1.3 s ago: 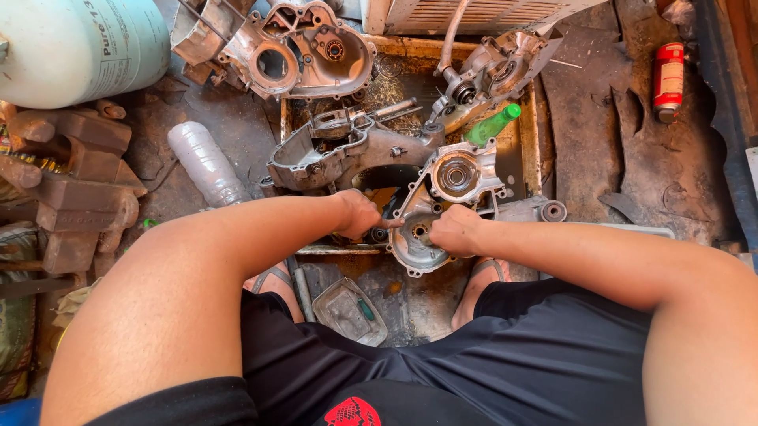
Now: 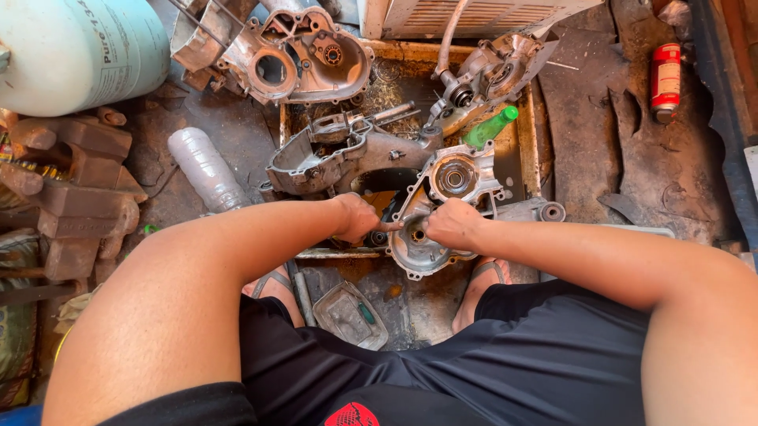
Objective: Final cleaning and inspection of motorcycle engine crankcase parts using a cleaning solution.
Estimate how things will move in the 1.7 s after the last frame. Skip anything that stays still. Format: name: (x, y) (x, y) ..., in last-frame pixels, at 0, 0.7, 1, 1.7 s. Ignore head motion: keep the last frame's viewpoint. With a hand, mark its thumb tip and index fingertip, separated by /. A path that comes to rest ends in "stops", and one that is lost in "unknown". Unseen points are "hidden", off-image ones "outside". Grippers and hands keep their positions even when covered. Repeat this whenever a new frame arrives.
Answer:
small cleaning brush: (424, 225) (417, 228) (411, 224) (414, 250)
right hand: (442, 226)/(445, 232) (436, 235)/(443, 234) (431, 231)/(442, 231) (424, 241)/(428, 243)

